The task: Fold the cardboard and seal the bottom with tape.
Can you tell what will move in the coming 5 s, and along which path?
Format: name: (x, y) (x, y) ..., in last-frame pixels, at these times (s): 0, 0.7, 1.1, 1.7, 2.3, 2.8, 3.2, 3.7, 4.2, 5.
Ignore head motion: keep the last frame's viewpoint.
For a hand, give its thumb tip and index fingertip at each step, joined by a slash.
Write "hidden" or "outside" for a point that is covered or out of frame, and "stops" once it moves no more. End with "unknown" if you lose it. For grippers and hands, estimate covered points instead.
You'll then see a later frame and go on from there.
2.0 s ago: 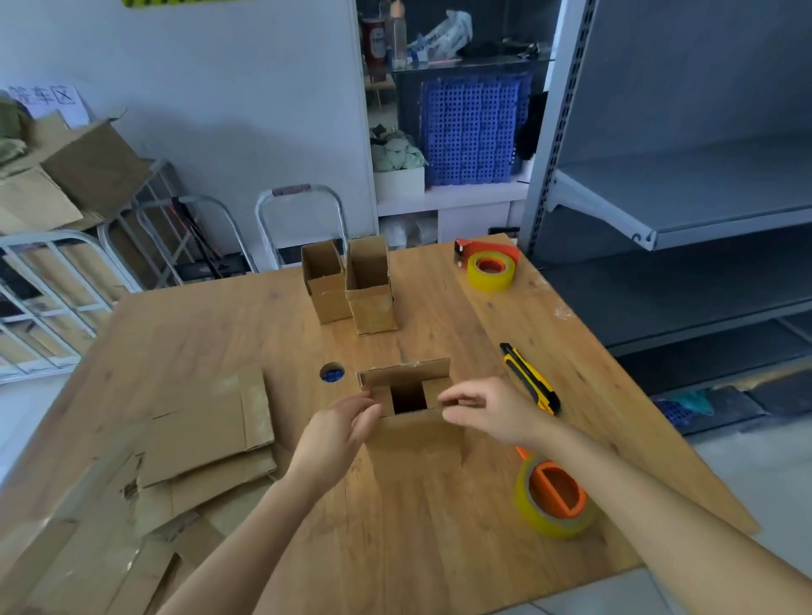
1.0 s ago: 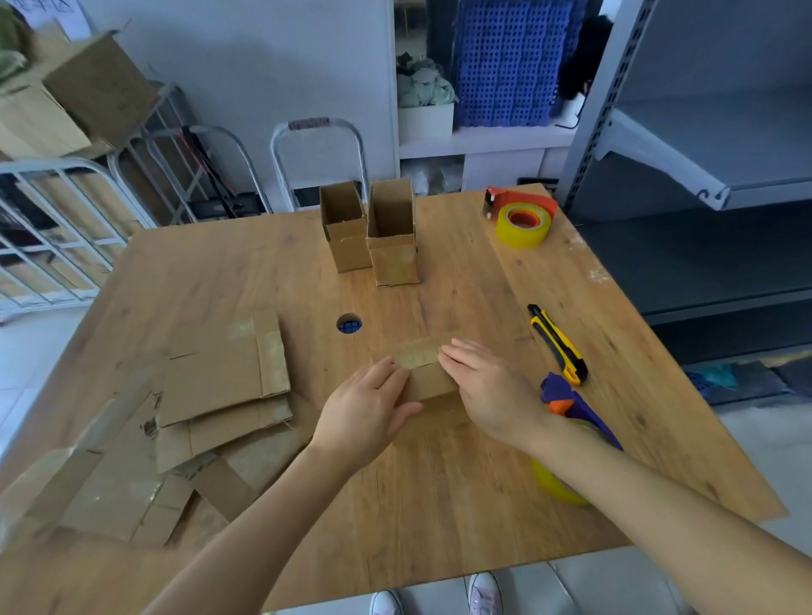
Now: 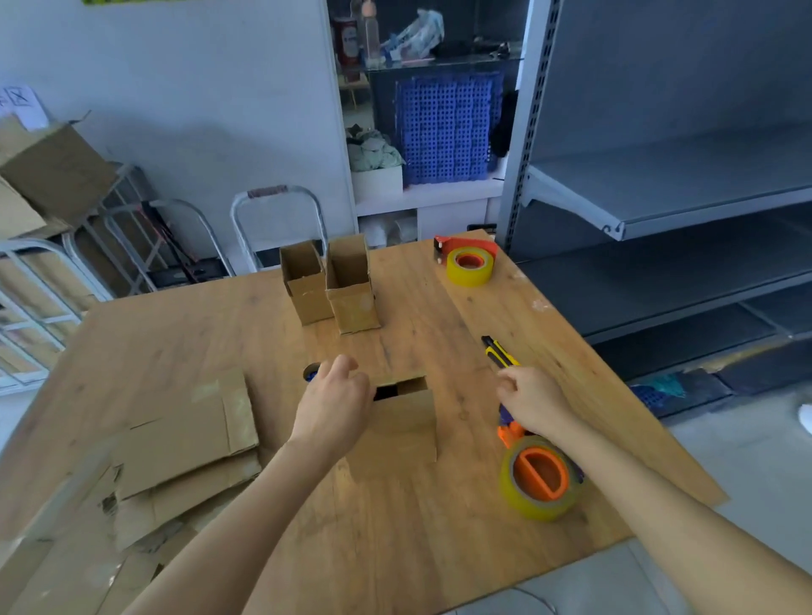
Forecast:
small brown cardboard box: (393, 429) (370, 443) stops
blue and orange tape dispenser: (539, 467) (536, 461) (494, 403) (448, 389) (448, 398) (461, 389) (456, 386) (523, 329) (476, 327) (463, 360)
left hand: (373, 380)/(368, 384) (456, 397)/(460, 387) (496, 400)/(445, 344) (455, 384)/(411, 321) (409, 352)/(413, 351) (395, 360)/(394, 377) (360, 375)/(354, 374) (267, 337)/(271, 350) (374, 296)/(415, 331) (422, 348)/(409, 304)
right hand: (500, 385)/(497, 373) (546, 461)/(554, 457) (502, 404)/(495, 398) (475, 369)/(435, 373) (463, 387)/(453, 405) (479, 401)/(449, 386) (461, 391)/(449, 382) (545, 340)/(522, 336) (491, 292)/(475, 323) (476, 326)/(469, 360)

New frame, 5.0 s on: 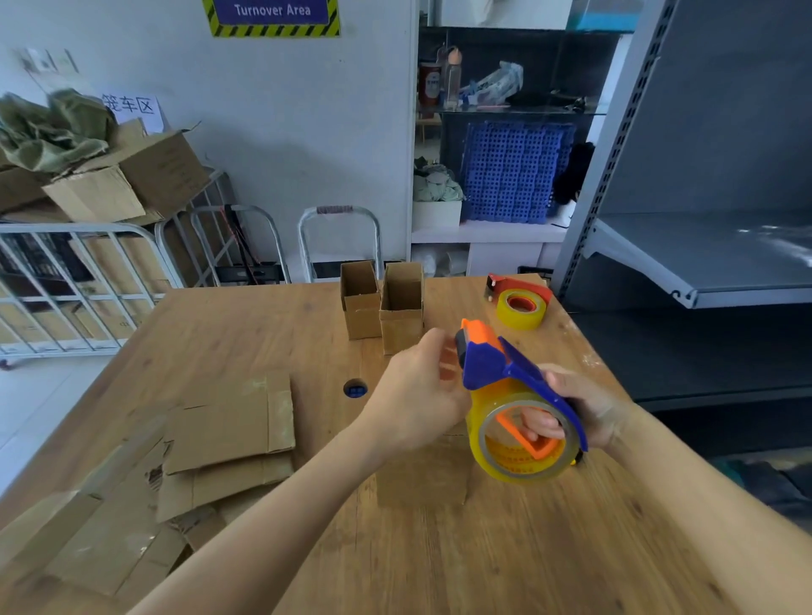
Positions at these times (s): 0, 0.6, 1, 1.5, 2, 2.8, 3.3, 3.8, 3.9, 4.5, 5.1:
small brown cardboard box: (422, 469) (422, 469) (422, 469) (422, 469) (422, 469) (422, 469) (423, 431) (422, 439) (421, 440) (418, 447) (418, 453)
blue and orange tape dispenser: (518, 406) (520, 409) (522, 412) (557, 424) (541, 416) (529, 382) (535, 386) (519, 403) (514, 404) (501, 377) (502, 399)
left hand: (477, 385)/(468, 340) (499, 390)/(465, 402) (442, 385)/(438, 385) (393, 372)/(380, 370) (399, 347)/(440, 400) (388, 383)/(366, 366) (396, 423)/(376, 366) (392, 433)/(368, 384) (393, 437)/(368, 386) (389, 431)/(355, 382) (350, 411)/(355, 416)
right hand: (535, 374)/(520, 406) (545, 365)/(522, 397) (540, 381)/(524, 414) (572, 408)/(554, 423) (551, 420)/(527, 416) (524, 377)/(519, 381) (527, 381)/(528, 390) (509, 402)/(511, 407) (505, 407)/(507, 409) (486, 387)/(496, 381) (483, 409)/(494, 404)

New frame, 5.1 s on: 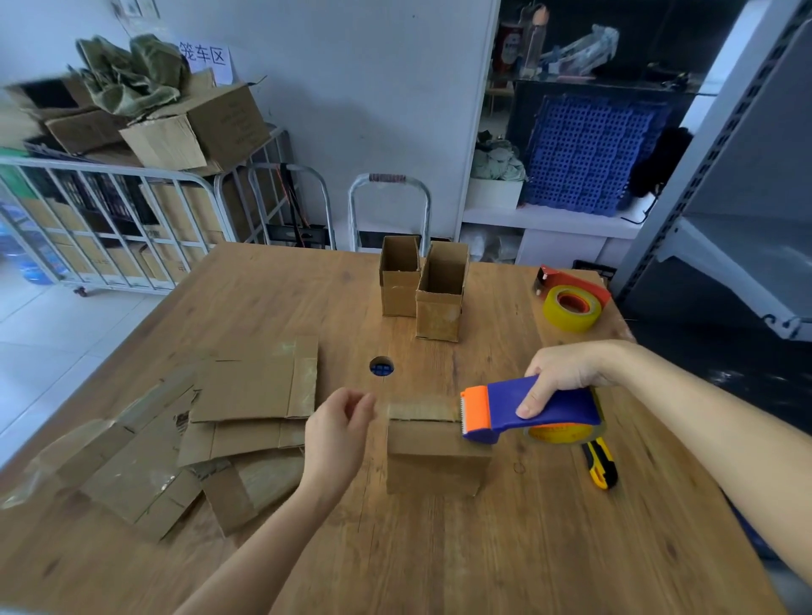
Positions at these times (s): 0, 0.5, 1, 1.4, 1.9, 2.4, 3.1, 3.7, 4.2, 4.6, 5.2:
blue and orange tape dispenser: (535, 408) (536, 411) (539, 412) (531, 430) (542, 420) (586, 451) (594, 499) (584, 502) (574, 500) (574, 510) (579, 521)
left hand: (370, 393)/(374, 400) (363, 416)/(375, 431) (373, 429)/(362, 438) (454, 424)/(423, 349) (455, 456)/(442, 373) (446, 459)/(444, 376) (461, 465)/(443, 381) (488, 437)/(461, 401) (484, 434)/(463, 398) stops
right hand: (513, 417)/(526, 411) (521, 414)/(528, 412) (528, 419)/(530, 416) (524, 441)/(522, 440) (514, 411)/(526, 423) (561, 448)/(573, 457) (564, 501)/(579, 506) (532, 490)/(556, 496) (524, 484)/(540, 483) (527, 484)/(540, 488) (529, 484)/(543, 491)

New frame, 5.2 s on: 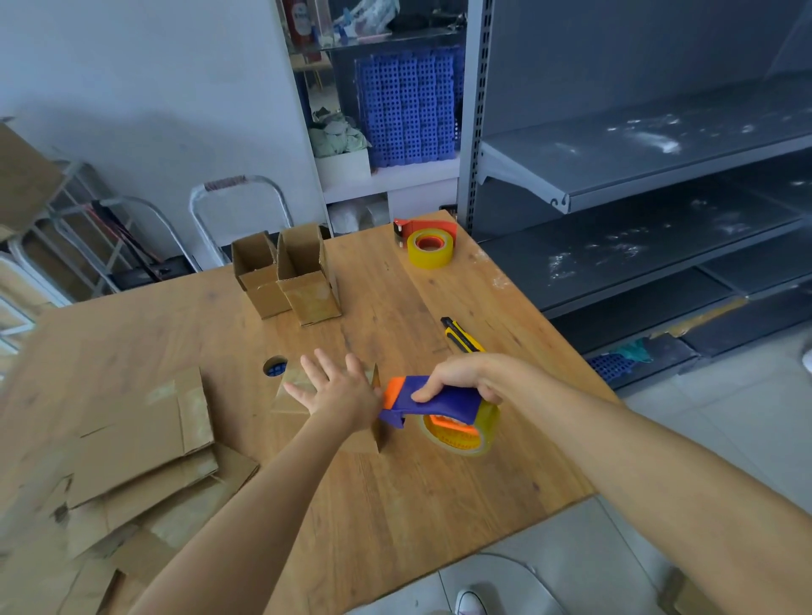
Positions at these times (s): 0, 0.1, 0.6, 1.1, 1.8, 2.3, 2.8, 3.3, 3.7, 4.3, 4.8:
small brown cardboard box: (336, 408) (342, 408) (334, 406) (340, 410) (336, 410) (332, 411) (336, 411) (343, 370) (333, 411) (312, 432) (343, 373)
blue and orange tape dispenser: (440, 410) (466, 419) (444, 400) (461, 423) (465, 430) (473, 434) (473, 423) stops
left hand: (377, 383)/(352, 357) (380, 388)/(355, 359) (370, 385)/(364, 371) (370, 361)/(338, 336) (323, 389)/(289, 388) (322, 390)/(288, 394) (303, 376)/(285, 406) (284, 394)/(290, 368) (269, 428)/(273, 434) (268, 424)/(250, 416) (251, 384)/(241, 371)
right hand: (416, 404)/(430, 404) (434, 413)/(446, 411) (423, 392)/(440, 403) (451, 395)/(450, 415) (449, 397)/(460, 424) (479, 398)/(491, 412) (359, 375)/(377, 399) (388, 350)/(386, 370) (370, 445)/(376, 438) (339, 412)/(344, 415) (384, 374)/(374, 393)

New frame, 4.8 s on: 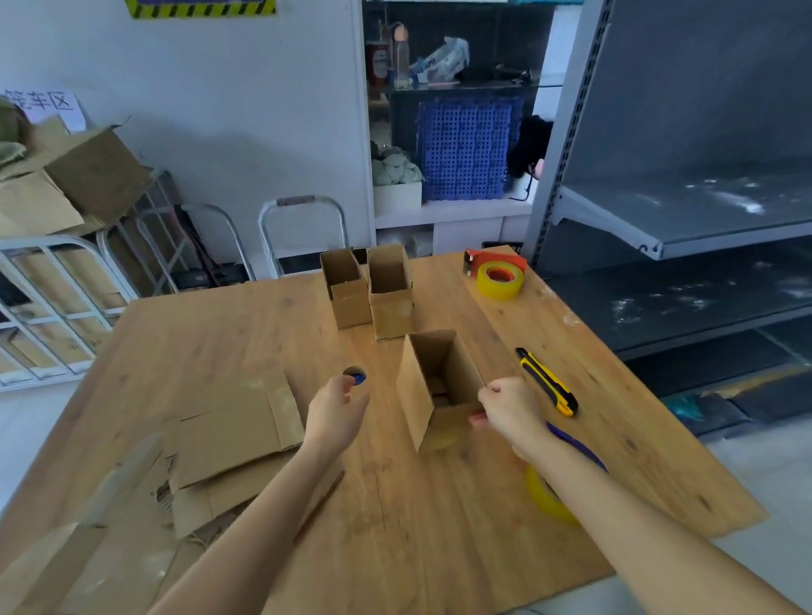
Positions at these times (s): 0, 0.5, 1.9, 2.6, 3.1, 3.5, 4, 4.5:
small brown cardboard box: (438, 388) (448, 309) (417, 277) stops
flattened brown cardboard box: (236, 429) (236, 429) (236, 429) (239, 427) (275, 408) (372, 413) (413, 417) (420, 413)
left hand: (364, 386)/(349, 373) (368, 328)/(357, 320) (374, 292)/(371, 296) (197, 469)/(177, 454) (230, 433)/(229, 434) (342, 363)/(302, 347) (380, 369)/(324, 349) (376, 384)/(359, 382)
right hand: (487, 392)/(483, 409) (479, 308)/(471, 314) (435, 273)/(437, 272) (312, 428)/(313, 409) (338, 386)/(338, 379) (414, 396)/(405, 386) (449, 398)/(450, 402) (447, 386)/(454, 393)

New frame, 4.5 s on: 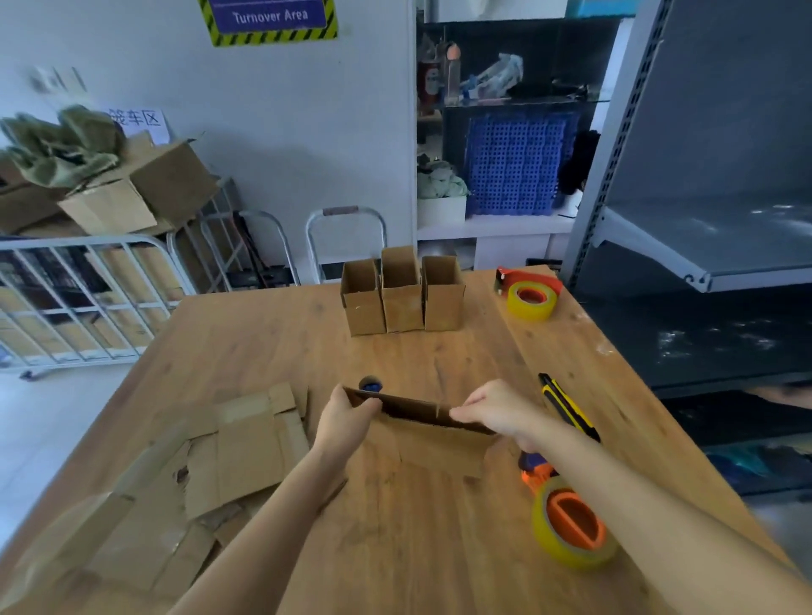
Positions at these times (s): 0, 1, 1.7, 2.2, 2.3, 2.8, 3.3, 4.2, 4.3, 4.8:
blue and orange tape dispenser: (567, 510) (567, 510) (567, 510) (567, 510) (567, 510) (567, 510) (567, 510) (561, 507) (562, 509) (556, 450)
flattened brown cardboard box: (421, 432) (427, 439) (434, 438) (432, 439) (434, 438) (433, 453) (427, 452) (465, 440) stops
left hand: (378, 399)/(364, 395) (383, 411)/(380, 389) (417, 423)/(409, 395) (415, 401)/(396, 376) (426, 420)/(390, 360) (418, 415)/(398, 427) (406, 421)/(395, 430) (525, 483)/(526, 484) (523, 479)/(527, 479) (559, 469)/(512, 431)
right hand: (449, 409)/(457, 416) (466, 390)/(474, 394) (468, 414)/(474, 412) (459, 391)/(474, 364) (445, 397)/(460, 354) (447, 422)/(448, 428) (457, 437)/(458, 445) (570, 505)/(588, 505) (576, 504)/(592, 502) (573, 463)/(563, 453)

